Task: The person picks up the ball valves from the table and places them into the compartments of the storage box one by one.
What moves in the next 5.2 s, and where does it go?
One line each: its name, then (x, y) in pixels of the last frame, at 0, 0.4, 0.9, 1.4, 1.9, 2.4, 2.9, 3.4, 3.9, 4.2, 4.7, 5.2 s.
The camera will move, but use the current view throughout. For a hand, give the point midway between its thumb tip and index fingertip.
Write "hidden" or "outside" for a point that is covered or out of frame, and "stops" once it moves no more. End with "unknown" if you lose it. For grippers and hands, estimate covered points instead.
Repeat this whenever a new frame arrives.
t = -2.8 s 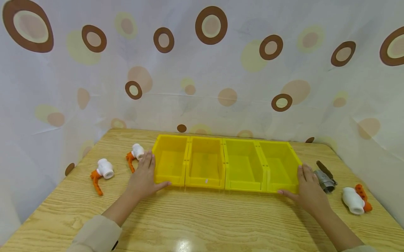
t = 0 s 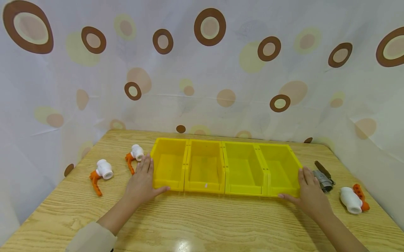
right hand: (290, 179) (290, 180) (291, 181) (290, 181) (291, 182) (291, 184) (291, 184) (291, 185) stops

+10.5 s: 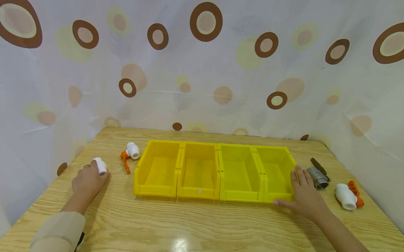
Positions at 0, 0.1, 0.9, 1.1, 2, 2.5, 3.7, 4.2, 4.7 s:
white ball valve with orange handle: (96, 171) (96, 171) (98, 173) (98, 173) (98, 173) (100, 170) (118, 162) (126, 159) (135, 158)
left hand: (110, 168) (110, 168) (110, 167) (109, 168) (110, 167) (112, 165) (130, 154) (137, 152) (146, 152)

